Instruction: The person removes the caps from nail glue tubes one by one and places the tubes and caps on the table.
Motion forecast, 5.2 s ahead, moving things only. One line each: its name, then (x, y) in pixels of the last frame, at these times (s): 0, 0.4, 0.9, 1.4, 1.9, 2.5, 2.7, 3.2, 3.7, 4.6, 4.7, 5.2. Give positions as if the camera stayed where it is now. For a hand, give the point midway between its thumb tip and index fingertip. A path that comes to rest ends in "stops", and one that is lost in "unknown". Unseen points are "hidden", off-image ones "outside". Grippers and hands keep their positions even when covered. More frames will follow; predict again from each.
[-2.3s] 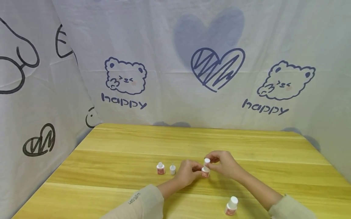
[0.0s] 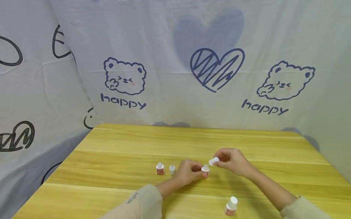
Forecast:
white nail glue cap: (214, 161) (214, 166) (217, 167) (217, 169) (219, 171) (218, 172) (218, 172) (220, 173) stops
right hand: (211, 159) (212, 163) (212, 166) (212, 168) (214, 169) stops

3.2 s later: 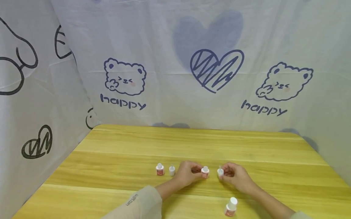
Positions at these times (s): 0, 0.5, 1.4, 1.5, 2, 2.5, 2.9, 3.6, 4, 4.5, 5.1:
left hand: (203, 170) (203, 170) (202, 170) (202, 170) (200, 170) (197, 173) (199, 182) (213, 192) (220, 199) (225, 202) (227, 203)

